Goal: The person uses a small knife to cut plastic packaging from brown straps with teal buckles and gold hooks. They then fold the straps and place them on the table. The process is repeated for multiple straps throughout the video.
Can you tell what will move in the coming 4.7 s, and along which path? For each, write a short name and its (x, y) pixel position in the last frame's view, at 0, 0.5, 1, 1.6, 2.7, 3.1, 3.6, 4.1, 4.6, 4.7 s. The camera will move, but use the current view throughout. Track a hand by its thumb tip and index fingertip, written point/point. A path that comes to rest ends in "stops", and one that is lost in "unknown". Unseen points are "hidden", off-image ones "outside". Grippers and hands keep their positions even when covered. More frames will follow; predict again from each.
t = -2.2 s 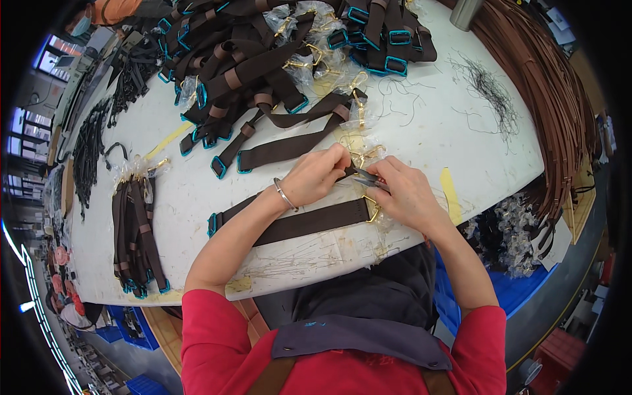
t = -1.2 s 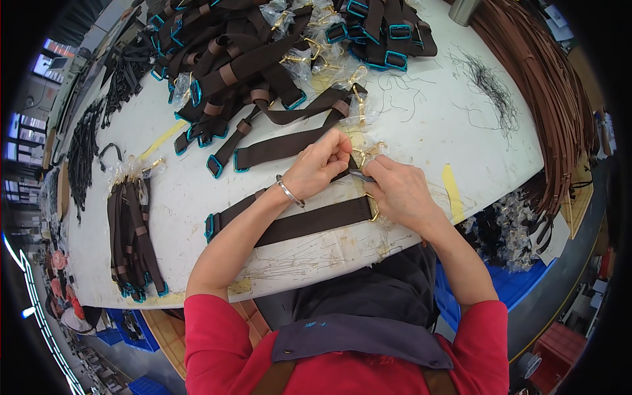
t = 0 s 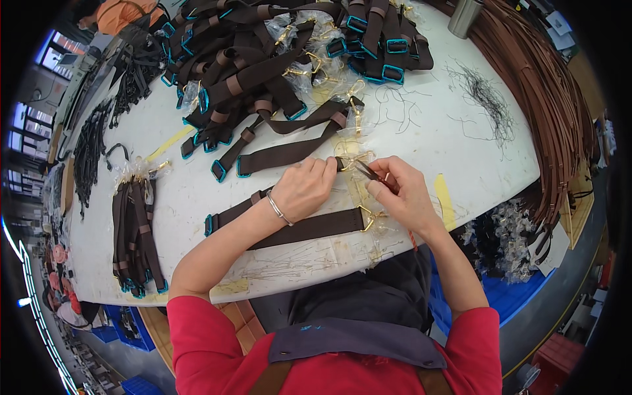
small metal thread snips: (371, 174) (367, 158) (368, 155) (363, 168) (358, 167) (357, 167) (353, 169) (354, 168) (355, 167) (371, 176)
brown strap with teal buckle and gold hook: (268, 196) (289, 196) (277, 195) (275, 193) stops
left hand: (319, 183)/(328, 165) (325, 175)/(327, 164) (337, 174)/(332, 168) (333, 165)/(333, 162) stops
right hand: (371, 185)/(373, 170) (368, 168)/(370, 154) (364, 166)/(367, 158) (363, 176)/(366, 163) (364, 173)/(365, 166) (365, 173)/(365, 167) (361, 175)/(361, 168) (360, 174)/(360, 168) (365, 176)/(366, 166) (372, 185)/(373, 173)

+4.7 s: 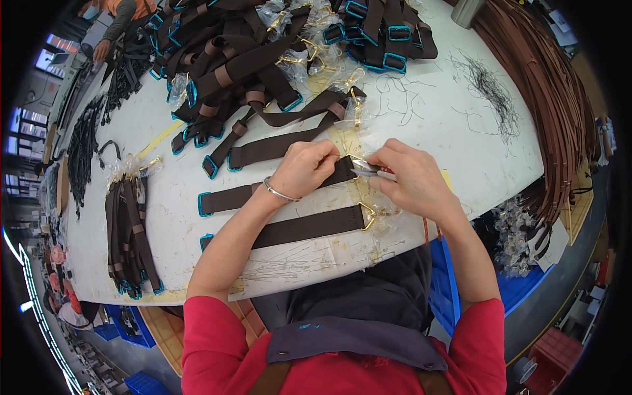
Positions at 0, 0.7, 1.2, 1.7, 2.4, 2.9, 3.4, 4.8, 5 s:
small metal thread snips: (373, 171) (361, 184) (381, 184) (379, 196) (361, 183) (361, 180) (360, 179) (365, 177) (365, 176)
brown strap with teal buckle and gold hook: (267, 191) (270, 192) (285, 189) (280, 187) (271, 190) stops
left hand: (335, 158)/(334, 157) (343, 153)/(344, 163) (358, 147)/(364, 141) (341, 187)/(344, 182) (349, 169)/(342, 167) stops
right hand: (374, 181)/(376, 168) (366, 194)/(369, 184) (384, 193)/(387, 179) (385, 206)/(389, 197) (376, 199)/(375, 187) (376, 191)/(374, 180) (377, 188)/(375, 180) (375, 184)/(376, 175) (373, 183)/(374, 173)

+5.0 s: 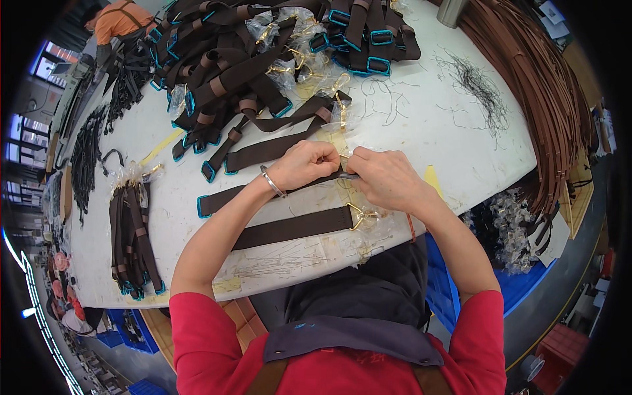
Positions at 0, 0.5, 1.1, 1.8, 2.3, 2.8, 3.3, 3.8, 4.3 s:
small metal thread snips: (352, 176) (368, 158) (406, 125) (362, 158) (381, 194) (373, 195) (381, 202) (384, 207) (388, 206)
brown strap with teal buckle and gold hook: (263, 190) (277, 187) (266, 178) (263, 186) (264, 191) stops
left hand: (333, 167)/(330, 168) (346, 131)/(342, 133) (298, 169)/(300, 164) (318, 177)/(312, 172) (325, 194)/(326, 182) (323, 217)/(330, 199) (328, 230)/(334, 212) (330, 232)/(336, 213) (323, 220)/(333, 206)
right hand: (360, 182)/(360, 173) (369, 173)/(368, 155) (392, 127)/(397, 128) (360, 168)/(364, 156) (360, 202)/(362, 191) (368, 209)/(359, 200) (368, 227)/(354, 212) (374, 233)/(357, 218) (372, 233)/(356, 219)

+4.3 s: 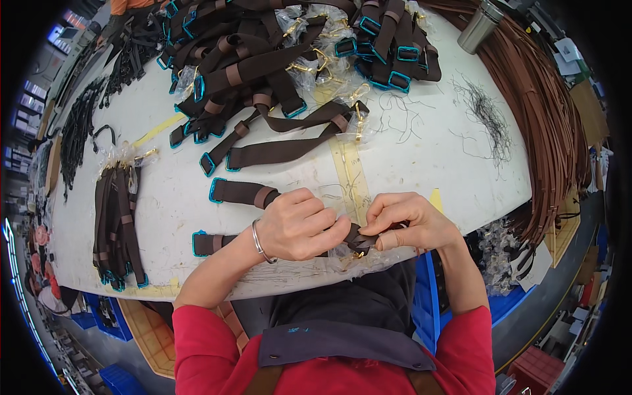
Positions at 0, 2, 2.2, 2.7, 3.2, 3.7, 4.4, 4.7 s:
small metal thread snips: (397, 226) (374, 180) (367, 174) (370, 188) (359, 195) (356, 193) (385, 194) (370, 198)
brown strap with teal buckle and gold hook: (279, 201) (264, 214) (265, 215) (265, 218) (275, 213) (279, 214) (277, 222) (283, 228)
left hand: (330, 232)/(343, 220) (336, 207)/(337, 174) (335, 207)/(330, 181) (334, 196)/(314, 180) (331, 189)/(309, 179) (331, 194)/(308, 184) (322, 172)/(320, 171) (326, 171)/(342, 177)
right hand: (379, 250)/(364, 235) (354, 186)/(347, 193) (348, 180)/(342, 187) (361, 198)/(369, 180) (353, 204)/(364, 188) (355, 202)/(363, 186) (354, 203)/(364, 166) (340, 197)/(343, 193)

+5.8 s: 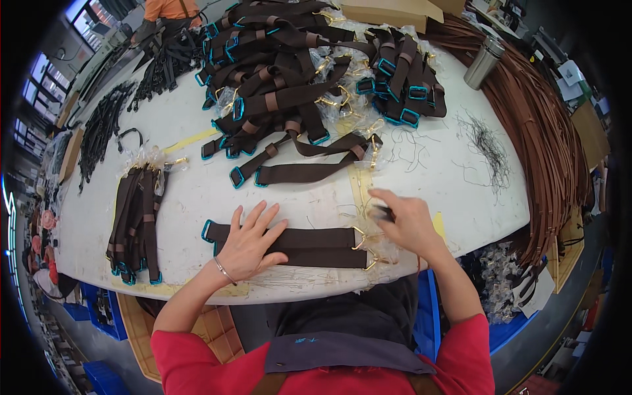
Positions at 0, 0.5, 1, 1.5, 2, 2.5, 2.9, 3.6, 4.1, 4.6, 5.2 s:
small metal thread snips: (383, 213) (388, 157) (389, 174) (394, 174) (414, 207) (390, 186) (381, 178) (378, 181) (385, 181) (376, 180) (374, 178)
brown strap with teal buckle and gold hook: (314, 173) (327, 178) (303, 191) (302, 198) (300, 196) (295, 196) stops
left hand: (283, 253)/(285, 217) (301, 195)/(305, 192) (263, 206)/(270, 193) (292, 205)/(296, 183) (310, 201)/(323, 186) (351, 183)/(351, 174) (354, 178)/(352, 176) (360, 177)/(357, 177) (364, 176)/(353, 176) outside outside
right hand: (374, 217)/(374, 191) (385, 165)/(390, 160) (384, 182)/(386, 178) (381, 181)/(384, 178) (412, 209)/(400, 192) (382, 188)/(385, 170) (383, 183)/(379, 173) (378, 190)/(372, 178) (380, 189)/(377, 178) (373, 188)/(372, 177) (372, 189)/(372, 177)

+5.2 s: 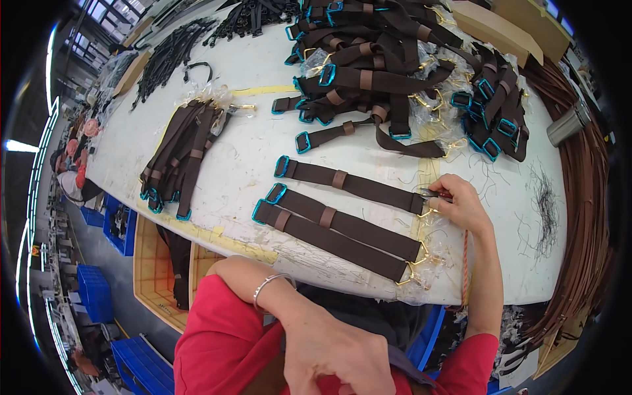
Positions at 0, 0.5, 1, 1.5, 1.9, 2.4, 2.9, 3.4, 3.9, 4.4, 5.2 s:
small metal thread snips: (439, 195) (437, 195) (433, 200) (433, 201) (433, 202) (424, 198) (443, 214) (439, 217) (437, 211) stops
brown strap with teal buckle and gold hook: (353, 184) (351, 184) (353, 189) (353, 189) (353, 189) (352, 188) (363, 182) (369, 183) (364, 182) (368, 181) (366, 177)
left hand: outside (417, 193)/(429, 185) (416, 193)/(417, 188) (416, 192)/(417, 188) (416, 185)/(416, 182) (417, 181)/(417, 179) (427, 184)/(428, 180) (426, 195)/(428, 191) (434, 196)/(440, 191) (437, 195)/(443, 188) (422, 201)/(425, 195)
right hand: (433, 204)/(437, 192) (432, 205)/(432, 192) (432, 207)/(430, 196) (432, 207)/(432, 199) (430, 207)/(429, 198) (426, 203)/(427, 195) (441, 227)/(447, 213) (437, 227)/(444, 216) (438, 222)/(445, 219) (439, 221)/(444, 216) (440, 221)/(445, 212)

